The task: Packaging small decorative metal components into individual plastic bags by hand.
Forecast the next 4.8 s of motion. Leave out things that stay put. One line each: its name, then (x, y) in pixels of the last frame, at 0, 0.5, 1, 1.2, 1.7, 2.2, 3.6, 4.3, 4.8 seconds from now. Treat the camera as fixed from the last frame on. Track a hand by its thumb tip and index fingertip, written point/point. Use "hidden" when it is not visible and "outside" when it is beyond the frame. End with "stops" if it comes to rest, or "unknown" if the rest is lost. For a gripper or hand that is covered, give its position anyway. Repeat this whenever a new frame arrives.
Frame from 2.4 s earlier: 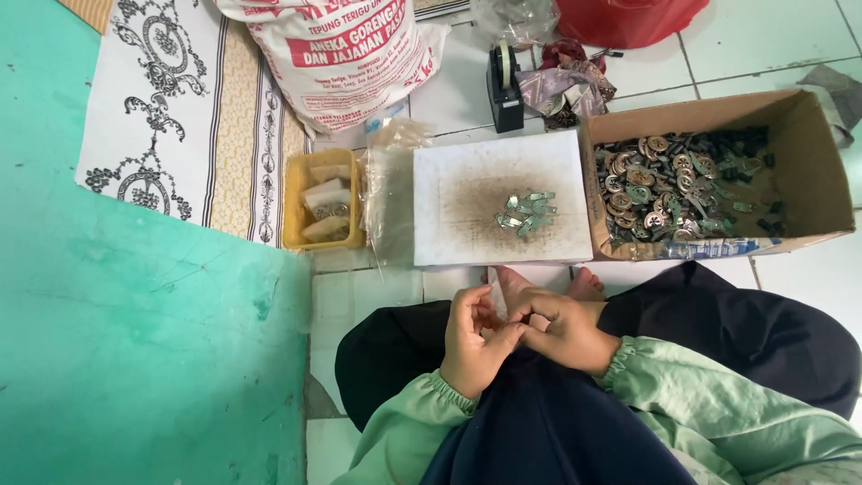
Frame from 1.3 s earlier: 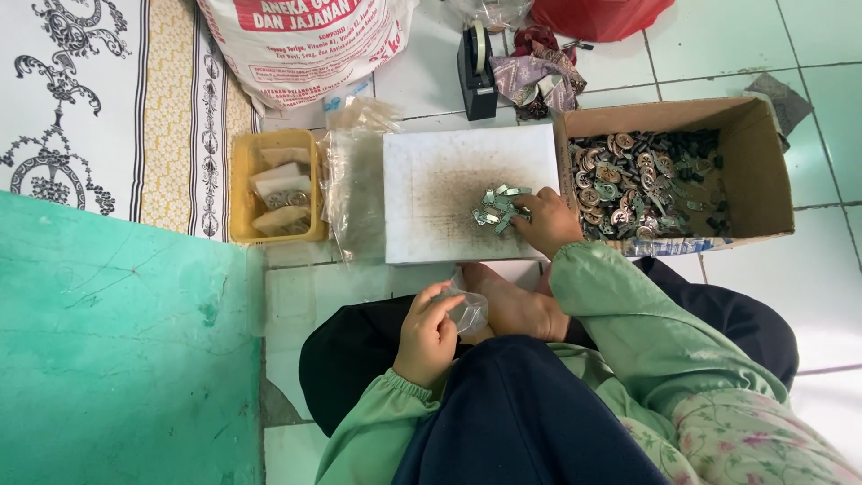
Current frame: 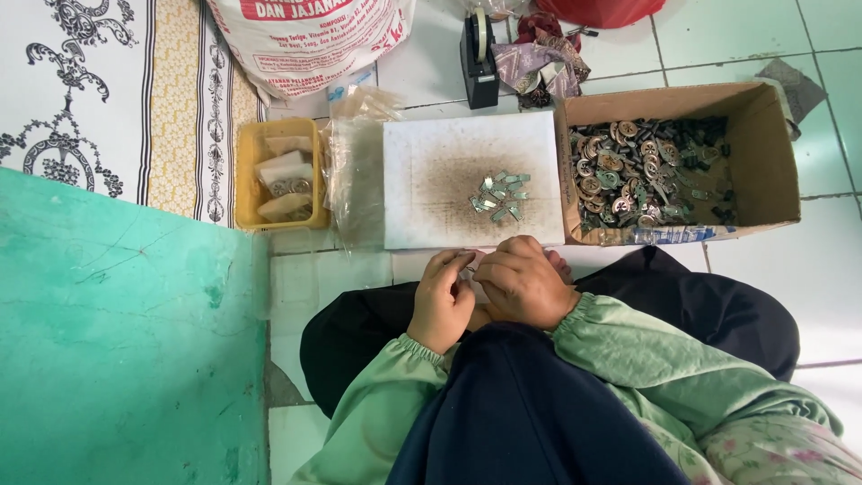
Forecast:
small clear plastic bag: (471, 276) (476, 274) (478, 274) (464, 266) (464, 270) (471, 272) (457, 276) stops
small shiny metal piece: hidden hidden hidden hidden hidden hidden hidden (517, 196) (471, 244)
left hand: (463, 280)/(474, 253) (459, 283)/(478, 259) (445, 288)/(462, 252) (432, 274)/(452, 237) (437, 281)/(453, 248) (446, 269)/(467, 239) (430, 277)/(450, 249) (426, 281)/(445, 253) (435, 277)/(455, 251)
right hand: (482, 270)/(476, 275) (483, 288)/(490, 289) (535, 192)/(534, 188) (528, 189)/(524, 174) (524, 189)/(521, 181) (513, 202)/(509, 198) (514, 197)/(518, 185) (518, 201)/(521, 197) (476, 245)/(473, 235)

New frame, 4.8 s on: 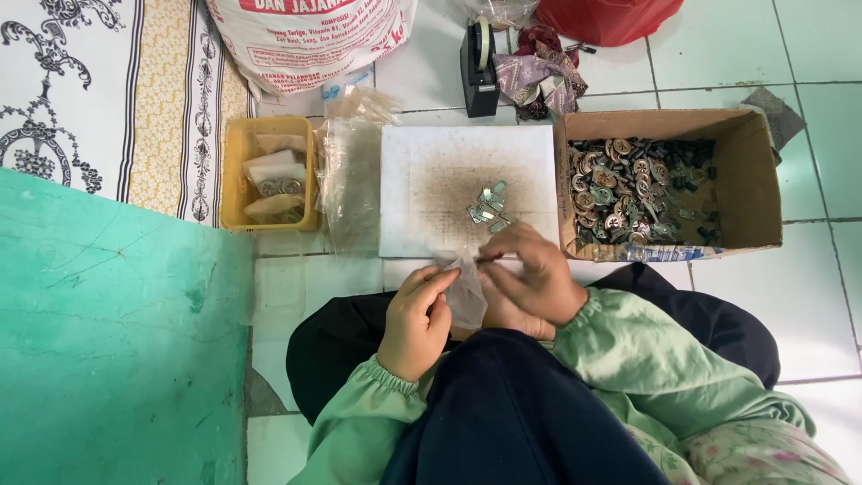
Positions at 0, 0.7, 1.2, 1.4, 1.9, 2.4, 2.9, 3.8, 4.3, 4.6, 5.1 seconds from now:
small clear plastic bag: (465, 294) (466, 295) (468, 296) (472, 297) (474, 299) (476, 302) (478, 304) stops
left hand: (440, 292)/(462, 267) (438, 294)/(458, 267) (440, 293)/(461, 267) (444, 294)/(465, 269) (448, 297)/(469, 273) (451, 299)/(472, 277) (453, 302)/(475, 280) stops
right hand: (482, 261)/(481, 251) (512, 236)/(509, 231) (516, 239)/(514, 226) (509, 243)/(511, 226) (503, 217)/(509, 208) (505, 218)/(509, 209) (506, 219)/(503, 207) (503, 218)/(502, 208) (503, 219)/(504, 207) (504, 218)/(505, 204) (504, 206)/(490, 198)

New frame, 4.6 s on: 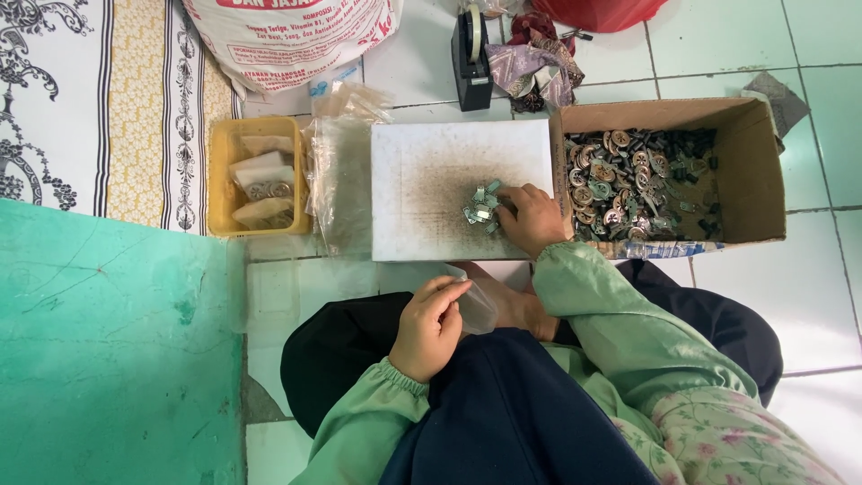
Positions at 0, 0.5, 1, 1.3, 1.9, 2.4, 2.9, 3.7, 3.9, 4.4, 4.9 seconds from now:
right hand: (501, 210)/(501, 195) (500, 199)/(486, 191) (494, 200)/(495, 191) (501, 196)/(501, 189) (501, 214)/(504, 203) (507, 207)/(507, 201) (508, 206)/(509, 201) (505, 210)/(506, 201) (505, 209)/(507, 201) (508, 208)/(508, 202) (515, 198)/(510, 194)

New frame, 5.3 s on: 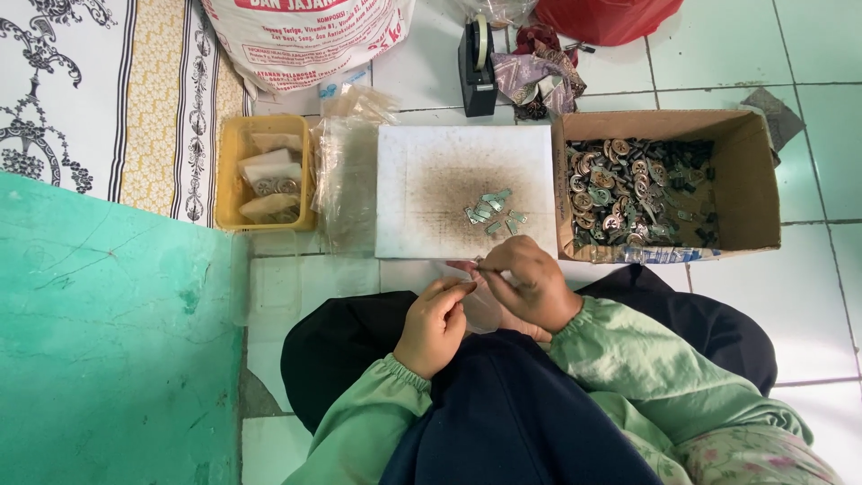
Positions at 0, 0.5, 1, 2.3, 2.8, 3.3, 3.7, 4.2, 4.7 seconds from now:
right hand: (486, 266)/(482, 263) (468, 311)/(470, 310) (477, 303)/(472, 303) (529, 220)/(528, 203) (532, 220)/(527, 214) (529, 224)/(525, 215) stops

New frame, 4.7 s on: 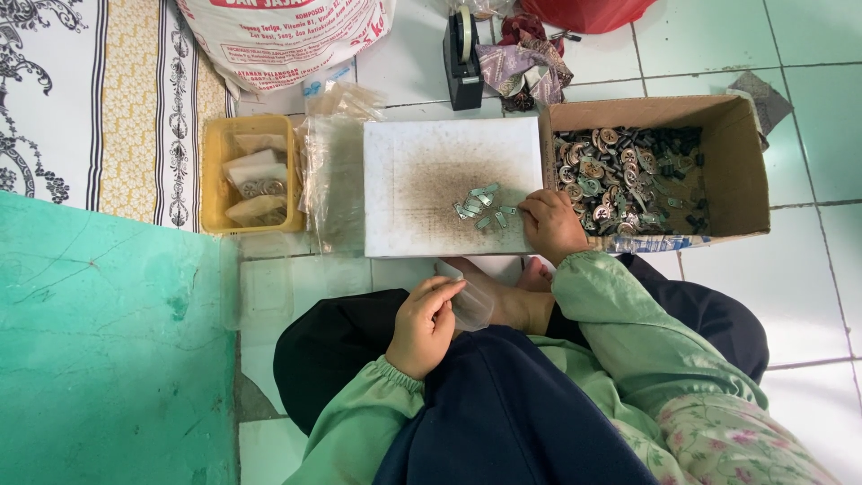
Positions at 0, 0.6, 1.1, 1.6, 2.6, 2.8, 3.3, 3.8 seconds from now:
small clear plastic bag: (471, 300) (473, 301) (473, 301) (473, 301) (471, 298) (471, 299) (473, 296) (482, 232)
small shiny metal piece: hidden hidden hidden hidden hidden hidden (498, 215) (518, 190)
left hand: (446, 302)/(468, 282) (446, 302)/(468, 282) (447, 303)/(469, 284) (448, 302)/(470, 282) (446, 300)/(468, 280) (447, 301)/(468, 281) (445, 297)/(468, 279) (442, 227)/(469, 200)
right hand: (527, 215)/(522, 208) (527, 215)/(522, 207) (527, 215)/(522, 206) (526, 214)/(520, 207) (510, 218)/(508, 207) (509, 212)/(507, 207) (499, 220)/(503, 212) (529, 190)/(522, 185)

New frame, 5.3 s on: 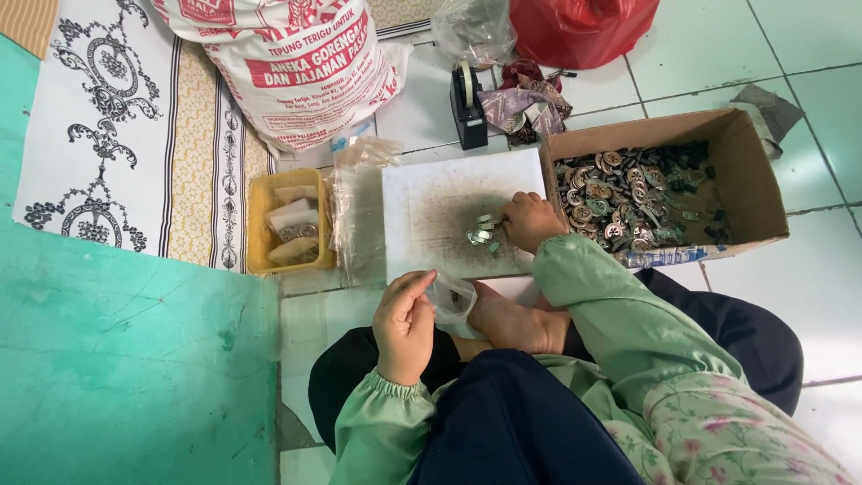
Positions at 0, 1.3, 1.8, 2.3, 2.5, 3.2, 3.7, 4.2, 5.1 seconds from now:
small clear plastic bag: (451, 298) (445, 237) (430, 272) (426, 277) (428, 279) (421, 272) (414, 276) (412, 289) (426, 301)
small shiny metal piece: hidden hidden hidden hidden hidden hidden hidden (469, 230) (449, 240)
left hand: (419, 297)/(436, 272) (407, 233)/(423, 206) (396, 274)/(406, 247) (395, 279)/(404, 252) (397, 280)/(406, 253) (390, 275)/(400, 247) (382, 274)/(388, 247) (383, 289)/(388, 263) (402, 291)/(409, 265)
right hand: (507, 223)/(508, 221) (511, 216)/(503, 211) (483, 224)/(484, 213) (482, 216)/(485, 214) (477, 214)/(477, 209) (471, 243)/(466, 240) (479, 236)/(476, 226) (472, 235)/(471, 226) (457, 243)/(456, 242)

